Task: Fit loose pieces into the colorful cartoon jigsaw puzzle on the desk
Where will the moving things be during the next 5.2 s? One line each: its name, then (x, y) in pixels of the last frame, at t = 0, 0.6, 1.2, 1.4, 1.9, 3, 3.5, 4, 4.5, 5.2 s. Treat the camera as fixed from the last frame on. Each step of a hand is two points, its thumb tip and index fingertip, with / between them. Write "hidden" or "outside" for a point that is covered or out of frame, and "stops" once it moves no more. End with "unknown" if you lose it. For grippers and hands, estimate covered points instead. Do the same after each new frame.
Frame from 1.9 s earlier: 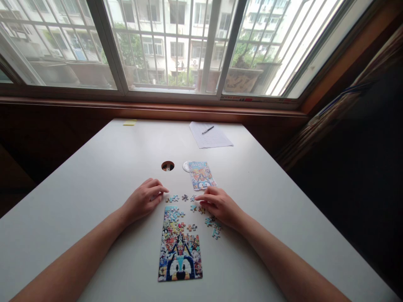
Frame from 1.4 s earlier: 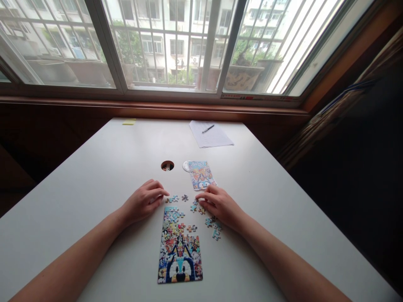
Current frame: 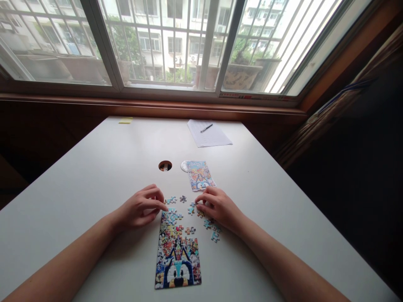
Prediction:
left hand: (158, 211)/(169, 213) (158, 206)/(169, 209) (158, 205)/(168, 208) (158, 205)/(168, 208) (158, 208)/(168, 209) (158, 209)/(169, 210) (158, 204)/(169, 205) (156, 193)/(166, 192) (157, 196)/(167, 194) (158, 197)/(167, 197)
right hand: (198, 206)/(196, 204) (199, 204)/(197, 204) (200, 205)/(198, 205) (201, 206)/(199, 205) (201, 205)/(199, 206) (201, 205)/(200, 205) (208, 201)/(204, 202) (215, 207)/(209, 207) (220, 223)/(214, 219) (219, 224)/(214, 220)

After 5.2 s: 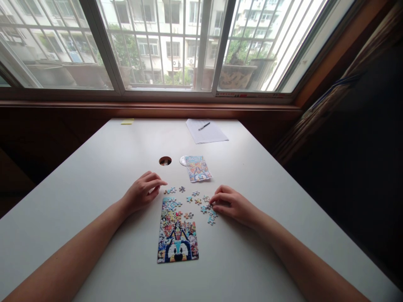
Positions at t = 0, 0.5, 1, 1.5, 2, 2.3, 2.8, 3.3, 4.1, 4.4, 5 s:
right hand: (214, 207)/(210, 204) (214, 206)/(212, 206) (217, 206)/(216, 206) (217, 199)/(215, 198) stops

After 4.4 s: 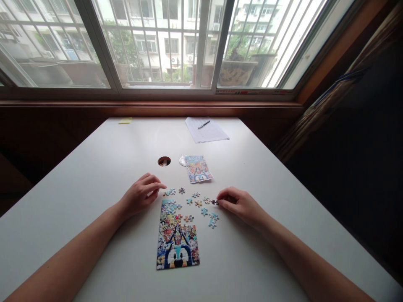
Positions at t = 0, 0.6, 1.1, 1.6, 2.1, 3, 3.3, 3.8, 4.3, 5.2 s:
left hand: (158, 189)/(168, 189) (157, 189)/(167, 188) (157, 189)/(168, 188) (157, 189)/(167, 189) (157, 189)/(168, 189) (166, 229)/(177, 229) (167, 230)/(176, 231) (167, 231)/(178, 231) (168, 231)/(176, 231) (169, 231)/(180, 232)
right hand: (220, 202)/(218, 201) (220, 203)/(217, 203) (221, 202)/(217, 202) (220, 202)/(218, 203) (220, 199)/(218, 201) (192, 218)/(189, 219) (192, 218)/(188, 219) (194, 218)/(190, 218) (191, 221)/(189, 220) (192, 222)/(189, 221)

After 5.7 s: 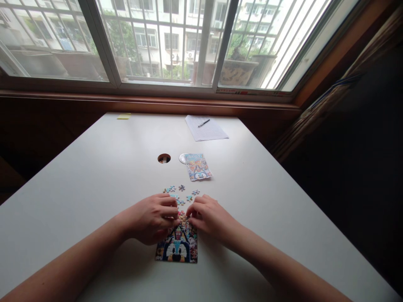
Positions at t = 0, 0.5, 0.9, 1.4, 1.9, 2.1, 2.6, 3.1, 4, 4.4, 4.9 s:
left hand: (169, 228)/(182, 226) (169, 228)/(183, 227) (169, 228)/(185, 225) (171, 228)/(186, 223) (172, 228)/(186, 223) (172, 228)/(187, 224) (171, 229)/(187, 225) (171, 229)/(187, 226) (171, 228)/(188, 225) (171, 228)/(187, 225) (173, 220)/(181, 218)
right hand: (192, 219)/(188, 218) (191, 219)/(187, 220) (190, 217)/(187, 220) (200, 199)/(195, 197) (220, 181)/(214, 181) (221, 179)/(216, 180) (220, 181)/(215, 181) stops

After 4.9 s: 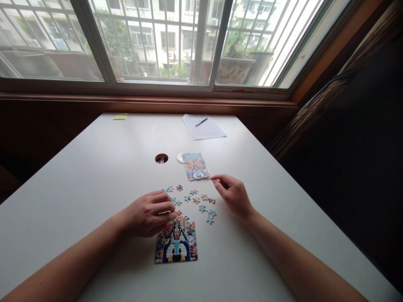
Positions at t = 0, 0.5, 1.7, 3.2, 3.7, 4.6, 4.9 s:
yellow multicolored puzzle piece: (196, 200) (196, 200) (196, 200) (191, 213) (191, 217) stops
left hand: (170, 220)/(178, 219) (166, 212)/(165, 220) (159, 196)/(156, 205) (168, 227)/(186, 227) (169, 228)/(187, 229) (156, 188)/(164, 187) (154, 182)/(161, 180)
right hand: (216, 182)/(211, 181) (217, 182)/(212, 181) (216, 182)/(211, 182) (196, 214)/(195, 215) (198, 216)/(193, 214) (214, 181)/(209, 183) (220, 176)/(216, 174)

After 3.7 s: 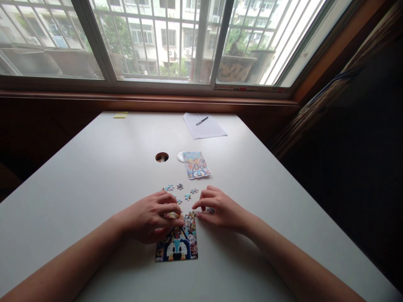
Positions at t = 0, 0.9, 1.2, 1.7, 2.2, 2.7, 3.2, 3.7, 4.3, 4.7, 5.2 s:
left hand: (169, 227)/(188, 227) (156, 186)/(165, 186) (154, 180)/(161, 179) (158, 184)/(167, 181) (158, 184)/(167, 182) (158, 183)/(167, 182) (163, 195)/(170, 192) (161, 198)/(164, 208) stops
right hand: (199, 215)/(194, 212) (215, 180)/(210, 182) (221, 175)/(216, 173) (220, 177)/(215, 177) (214, 196)/(211, 195) (216, 201)/(212, 199) (214, 197)/(212, 197) (187, 213)/(180, 205) (188, 212)/(181, 203) (184, 205)/(179, 198) (179, 201)/(179, 200)

